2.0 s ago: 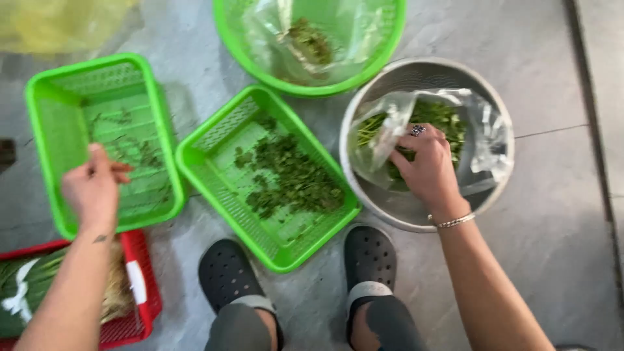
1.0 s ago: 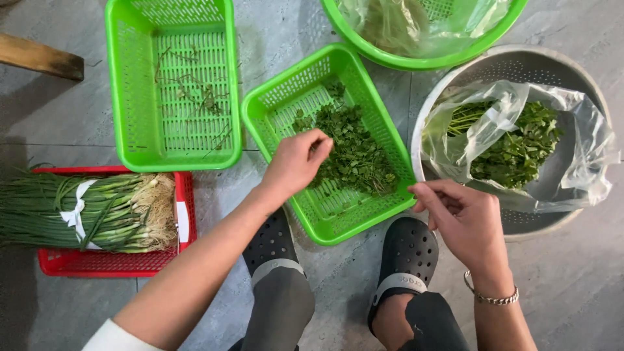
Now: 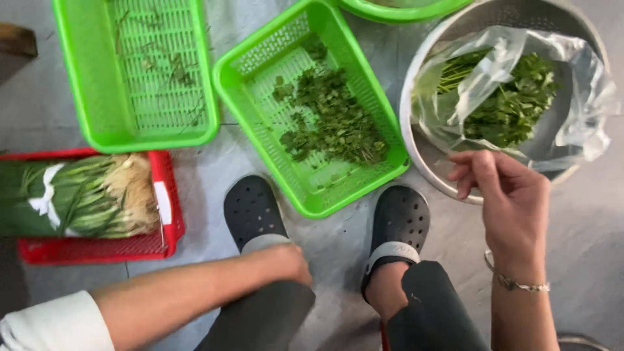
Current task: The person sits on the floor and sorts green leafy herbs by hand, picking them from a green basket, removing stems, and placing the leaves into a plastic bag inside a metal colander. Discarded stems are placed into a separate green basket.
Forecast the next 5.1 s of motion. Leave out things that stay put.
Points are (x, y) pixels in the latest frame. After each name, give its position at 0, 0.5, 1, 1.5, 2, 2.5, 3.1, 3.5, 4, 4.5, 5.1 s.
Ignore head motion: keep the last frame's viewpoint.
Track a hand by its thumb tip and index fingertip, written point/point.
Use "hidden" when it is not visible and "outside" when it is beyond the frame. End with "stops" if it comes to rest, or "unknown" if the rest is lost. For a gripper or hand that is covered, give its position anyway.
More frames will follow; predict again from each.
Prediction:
thin cilantro sprig: hidden hidden hidden hidden (349, 105) (390, 116) (460, 127) (601, 107) hidden hidden hidden
left hand: (302, 282)/(298, 282) (321, 196)/(352, 208) (334, 112)/(338, 141) (354, 136)/(353, 124) (361, 105)/(357, 98) (396, 129)/(392, 121) (352, 96)/(378, 122) (306, 127)/(307, 125) (339, 126)/(319, 138) (330, 130)/(320, 135) (341, 136)/(335, 143)
right hand: (478, 149)/(452, 159) (467, 155)/(446, 162) (428, 157)/(418, 171) (410, 155)/(406, 139) (398, 147)/(396, 135) (376, 141)/(382, 131) (484, 131)/(477, 123) outside (531, 110)/(536, 91) (435, 150)/(436, 131) (350, 159)/(350, 147)

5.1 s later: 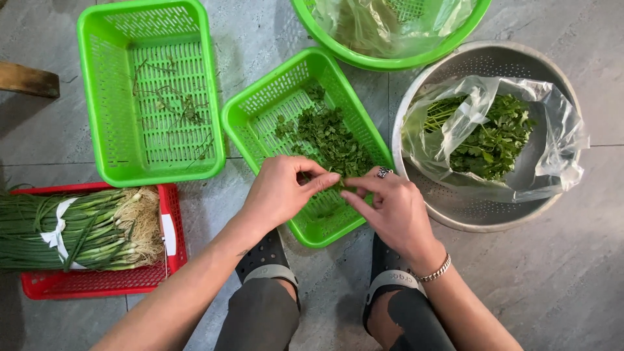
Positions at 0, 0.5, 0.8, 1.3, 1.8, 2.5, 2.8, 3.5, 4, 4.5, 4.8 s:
long-stemmed cilantro sprig: (342, 181) (352, 192) (365, 192) (376, 198) (396, 184) (405, 180) (409, 177) (590, 164) hidden hidden hidden
yellowish cilantro leaf: hidden hidden hidden hidden hidden hidden hidden (371, 169) (511, 168) hidden hidden
left hand: (337, 174)/(331, 180) (332, 153)/(339, 167) (352, 164)/(383, 188) (349, 159)/(392, 200) (370, 187)/(384, 207) (367, 182)/(373, 198) (360, 175)/(370, 171) (358, 168)/(369, 162) (505, 166)/(508, 164) (381, 90)/(384, 104) (305, 168)/(306, 164)
right hand: (345, 194)/(345, 183) (353, 202)/(353, 193) (379, 184)/(371, 179) (420, 175)/(411, 172) (440, 176)/(432, 173) (450, 184)/(447, 179) (458, 188)/(457, 186) outside outside (593, 164)/(583, 168) (470, 188)/(467, 185)

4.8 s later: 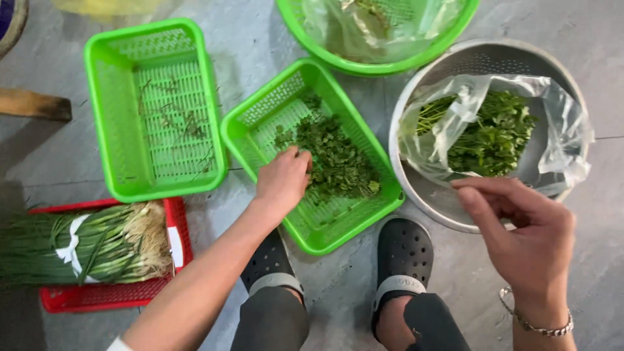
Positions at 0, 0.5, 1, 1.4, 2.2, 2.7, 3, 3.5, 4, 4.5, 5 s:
branched cilantro sprig: hidden hidden hidden (352, 225) (369, 186) (371, 183) (373, 184) (379, 186) (414, 163) (394, 193) (399, 186)
left hand: (304, 175)/(305, 172) (297, 169)/(296, 165) (314, 196)/(313, 187) (348, 245)/(348, 226) (337, 172)/(344, 160) (357, 200)/(357, 195) (375, 208)/(372, 191) (391, 215)/(384, 190) (410, 150)/(415, 135) (535, 117)/(538, 102) (398, 170)/(398, 174)
right hand: (462, 190)/(459, 186) (421, 197)/(417, 192) (353, 203)/(352, 192) (349, 203)/(339, 215) (368, 212)/(360, 205) (375, 209)/(369, 204) (372, 213)/(371, 206) (374, 215)/(372, 209) (400, 187)/(390, 186) (392, 206)/(389, 210) (400, 193)/(388, 201)

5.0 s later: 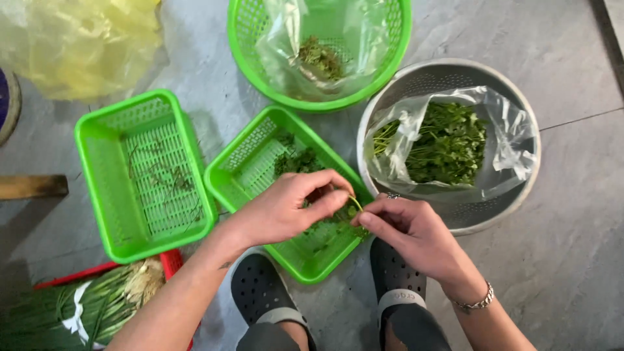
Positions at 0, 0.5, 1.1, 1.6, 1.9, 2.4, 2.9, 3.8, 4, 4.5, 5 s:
branched cilantro sprig: (356, 211) (345, 213) (352, 213) (329, 213) (346, 216) (343, 222) (351, 219) (550, 146) (580, 141) hidden hidden
left hand: (347, 198)/(352, 200) (340, 197)/(345, 204) (311, 131)/(317, 142) (297, 127)/(314, 133) (336, 181)/(343, 180) (337, 207)/(337, 204) (349, 196)/(349, 197) (319, 138)/(325, 140) (316, 144)/(322, 147) (320, 9)/(326, 16) (276, 108)/(286, 111)
right hand: (359, 216)/(352, 224) (347, 214)/(342, 224) (360, 218)/(348, 218) (338, 225)/(326, 228) (358, 212)/(351, 225) (360, 209)/(349, 220) (367, 204)/(353, 207) (618, 139)/(581, 138) outside (415, 160)/(416, 141) (411, 187)/(409, 182)

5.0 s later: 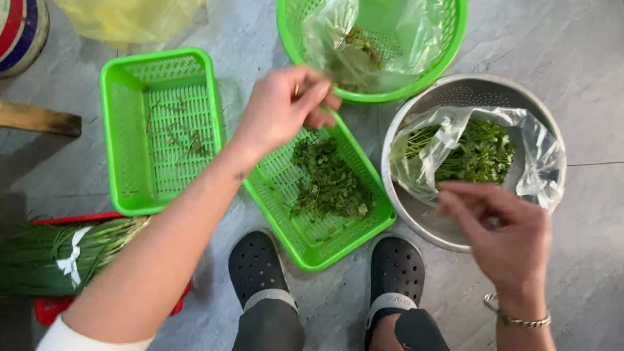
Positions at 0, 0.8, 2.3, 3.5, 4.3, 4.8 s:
leafy cilantro stalk: hidden hidden (343, 198) (372, 202) (363, 210) (364, 212)
left hand: (325, 89)/(333, 94) (343, 211)/(349, 205) (328, 192)/(331, 177) (357, 216)/(367, 193) (364, 224)/(351, 196) (359, 206)/(358, 205)
right hand: (445, 195)/(443, 189) (366, 233)/(366, 232) (352, 203)/(359, 196) (393, 195)/(389, 192) (373, 211)/(366, 207) (365, 221)/(364, 214)

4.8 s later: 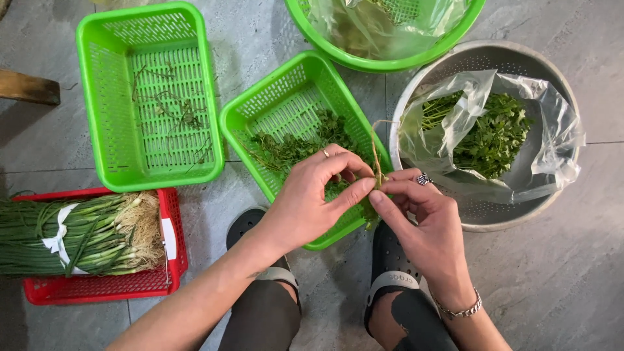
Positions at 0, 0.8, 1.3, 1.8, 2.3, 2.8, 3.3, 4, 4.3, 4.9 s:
leafy cilantro stalk: (376, 190) (376, 209) (374, 195) (380, 195) (390, 184) (478, 175) outside (620, 149) (547, 137) hidden
left hand: (373, 184)/(371, 182) (362, 172)/(370, 183) (368, 196)/(370, 182) (379, 188)/(377, 186) (386, 178)/(384, 179) (424, 29)/(430, 23) outside (491, 140)/(492, 147) (334, 155)/(350, 159) (298, 173)/(300, 177)
right hand: (375, 199)/(374, 192) (377, 202)/(374, 206) (379, 207)/(380, 202) (381, 202)/(384, 200) (392, 193)/(392, 192) (522, 159)/(512, 156) outside outside (585, 125)/(590, 120) (513, 122)/(521, 124)

